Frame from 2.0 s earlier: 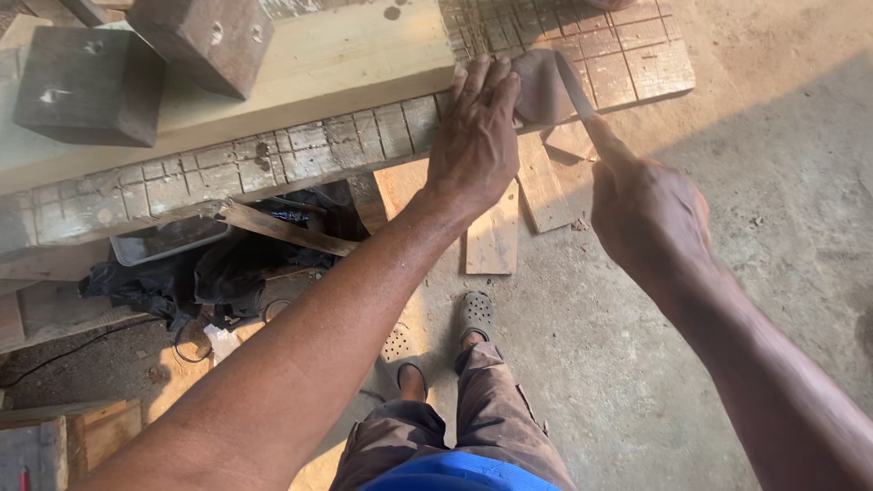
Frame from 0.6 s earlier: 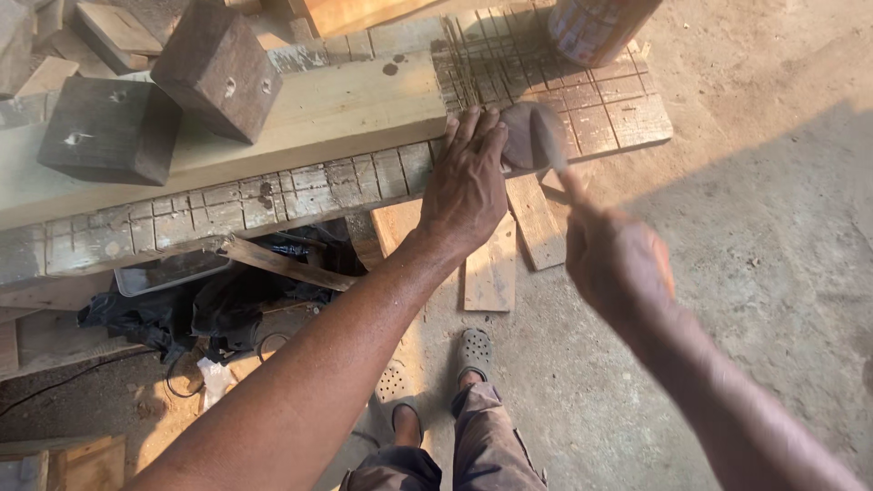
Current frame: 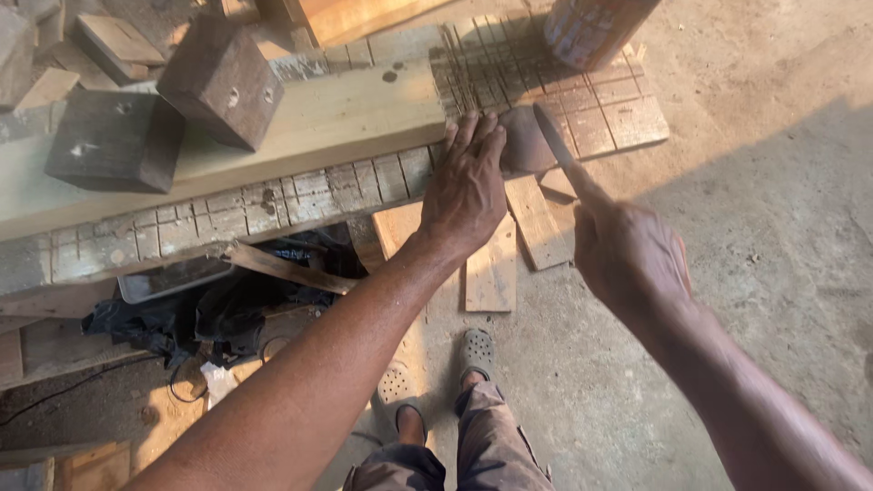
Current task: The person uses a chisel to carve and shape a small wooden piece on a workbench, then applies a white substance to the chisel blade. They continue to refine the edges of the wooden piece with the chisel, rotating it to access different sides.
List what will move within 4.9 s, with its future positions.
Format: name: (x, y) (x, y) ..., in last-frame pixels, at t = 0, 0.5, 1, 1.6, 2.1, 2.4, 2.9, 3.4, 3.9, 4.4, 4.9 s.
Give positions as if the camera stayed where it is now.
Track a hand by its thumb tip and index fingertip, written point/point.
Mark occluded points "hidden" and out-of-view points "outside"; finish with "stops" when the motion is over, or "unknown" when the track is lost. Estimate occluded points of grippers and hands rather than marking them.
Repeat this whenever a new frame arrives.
knife with dark handle: (587, 191) (565, 240) (704, 242) (789, 211) (651, 210) (642, 230) (614, 203) (633, 222) (612, 200) (624, 201) (637, 217)
left hand: (492, 162)/(494, 125) (490, 160)/(491, 126) (513, 153)/(491, 124) (565, 161)/(543, 104) (548, 154)/(530, 122) (547, 153)/(530, 128) (536, 149)/(517, 125) (536, 146)/(520, 130) (534, 141)/(517, 120) stops
right hand: (586, 225)/(581, 180) (564, 248)/(557, 198) (730, 230)/(673, 232) (803, 227)/(759, 231) (648, 185)/(640, 219) (626, 196)/(627, 231) (609, 187)/(606, 224) (607, 183)/(613, 224) (603, 181)/(607, 219) (607, 179)/(615, 211) (607, 181)/(611, 211)

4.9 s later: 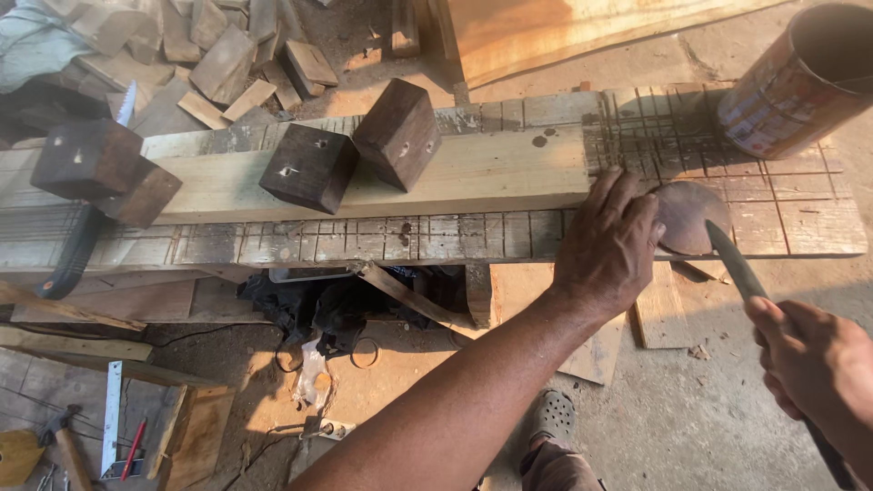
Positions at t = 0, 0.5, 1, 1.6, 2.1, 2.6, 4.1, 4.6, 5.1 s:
knife with dark handle: (779, 344) (739, 308) (779, 328) (784, 340) (763, 319) (736, 287) (764, 325) (747, 312) (731, 295)
left hand: (660, 229)/(643, 202) (664, 230)/(647, 202) (659, 224)/(641, 193) (657, 226)/(641, 193) (658, 225)/(642, 196) (655, 222)/(641, 195) (652, 221)/(635, 189) stops
right hand: (744, 291)/(743, 326) (740, 298)/(751, 334) (748, 284)/(754, 327) (745, 286)/(751, 337) (739, 282)/(745, 334) (729, 266)/(732, 315) (736, 281)/(731, 328) (727, 281)/(732, 330) (718, 274)/(719, 326)

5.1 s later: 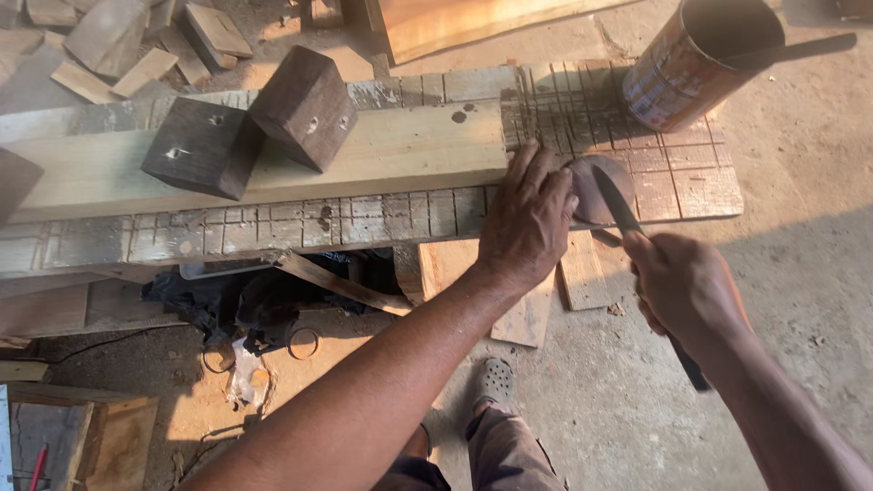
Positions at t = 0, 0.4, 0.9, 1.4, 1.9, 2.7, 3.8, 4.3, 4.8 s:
knife with dark handle: (647, 267) (644, 278) (684, 293) (694, 360) (663, 422) (627, 298) (650, 306) (634, 304) (638, 271)
left hand: (578, 198)/(564, 168) (576, 200)/(561, 171) (566, 202)/(555, 179) (695, 119)/(715, 134) (725, 126)/(686, 161) (532, 233)/(547, 195) (534, 254)/(552, 200) (543, 262)/(557, 197) (526, 252)/(552, 195)
right hand: (635, 249)/(638, 295) (632, 251)/(636, 297) (678, 271)/(670, 310) (712, 315)/(698, 383) (697, 378)/(683, 457) (619, 267)/(611, 303) (626, 254)/(627, 295) (625, 263)/(619, 297) (622, 253)/(616, 292)

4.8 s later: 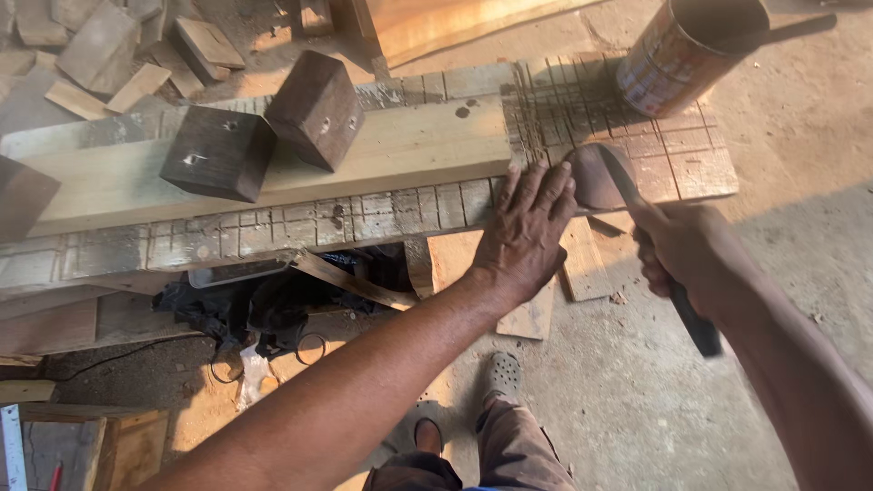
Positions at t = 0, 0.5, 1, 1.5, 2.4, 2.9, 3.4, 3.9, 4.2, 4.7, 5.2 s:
knife with dark handle: (656, 241) (658, 298) (641, 250) (672, 279) (666, 296) (736, 262) (607, 268) (465, 267) (453, 276) (478, 282) (527, 277)
round sharpening stone: (599, 176) (599, 176) (599, 176) (599, 176) (599, 176) (599, 176) (599, 176) (599, 176) (596, 176) (592, 186) (665, 179)
left hand: (545, 233)/(568, 177) (545, 239)/(568, 181) (541, 235)/(568, 177) (543, 242)/(564, 184) (549, 237)/(568, 180) (562, 220)/(551, 167) (598, 273)/(614, 301) (465, 251)/(481, 278) (448, 256)/(467, 289) (481, 258)/(485, 294) (534, 252)/(535, 286)
right hand: (639, 226)/(635, 263) (636, 237)/(638, 274) (630, 225)/(633, 264) (642, 225)/(645, 264) (640, 236)/(641, 272) (723, 259)/(727, 289) (603, 304)/(628, 280) (588, 257)/(642, 197) (576, 243)/(584, 170) (586, 222)/(595, 168) (644, 197)/(677, 182)

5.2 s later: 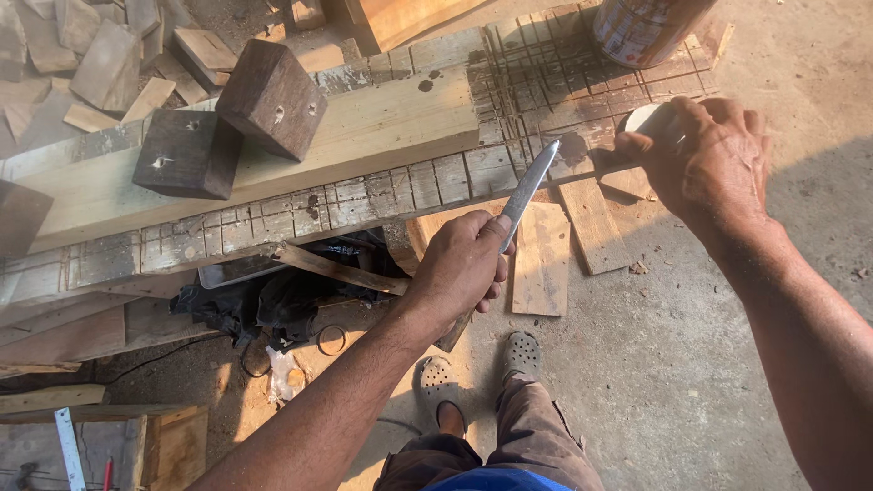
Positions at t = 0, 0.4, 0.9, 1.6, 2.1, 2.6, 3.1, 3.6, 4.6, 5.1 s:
knife with dark handle: (496, 245) (632, 199) (676, 165) (681, 159) (683, 160) (684, 161) (681, 164) stops
round sharpening stone: (655, 131) (846, 161) (784, 130) (807, 133) (806, 135) (774, 134) (763, 135) (780, 130) (805, 136) (809, 135)
left hand: (500, 219)/(507, 254) (638, 177)/(633, 208) (690, 149)/(673, 185) (694, 146)/(673, 184) (690, 146)/(675, 181) (692, 151)/(674, 184) (693, 148)/(676, 183) (687, 149)/(671, 183) stops
right hand: (624, 151)/(660, 131) (827, 143)/(846, 128) (779, 141)/(789, 114) (795, 140)/(796, 115) (786, 143)/(790, 118) (788, 147)/(787, 122) (777, 153)/(783, 118) (779, 154)/(783, 116) (785, 149)/(796, 113) (787, 150)/(793, 114)

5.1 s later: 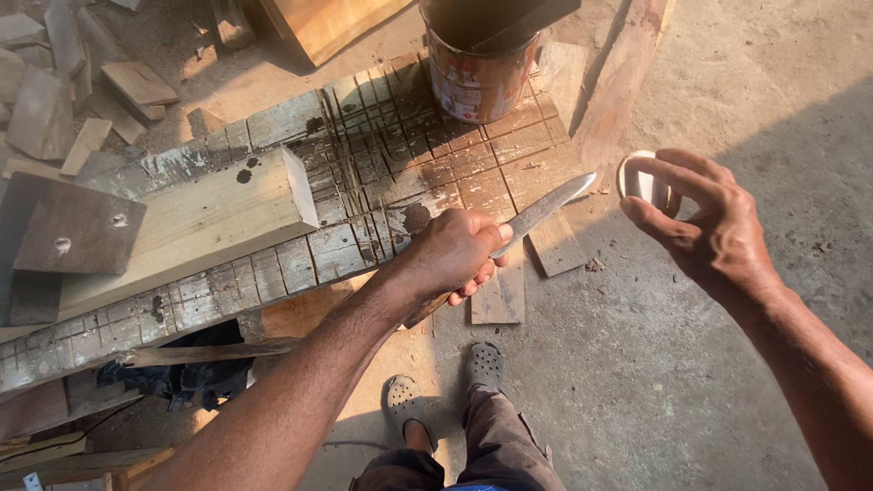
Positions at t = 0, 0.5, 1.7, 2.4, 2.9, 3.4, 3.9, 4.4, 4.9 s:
knife with dark handle: (496, 243) (498, 244) (496, 243) (495, 242) (530, 244) (513, 286) (522, 267) (511, 258) (507, 258)
round sharpening stone: (648, 188) (644, 185) (630, 188) (604, 188) (689, 234) (697, 281) (687, 259) (598, 212) (614, 194)
left hand: (501, 231)/(496, 262) (502, 232)/(495, 265) (500, 232)/(493, 263) (504, 230)/(499, 263) (508, 240)/(514, 289) (531, 304)/(527, 292) (528, 262)/(543, 293) (516, 249)/(515, 289) (513, 253)/(510, 289)
right hand: (612, 216)/(622, 172) (615, 210)/(617, 170) (612, 213)/(623, 172) (609, 223)/(614, 178) (686, 241)/(696, 207) (694, 281)/(706, 255) (663, 267)/(686, 235) (572, 249)/(592, 202) (592, 215)/(608, 182)

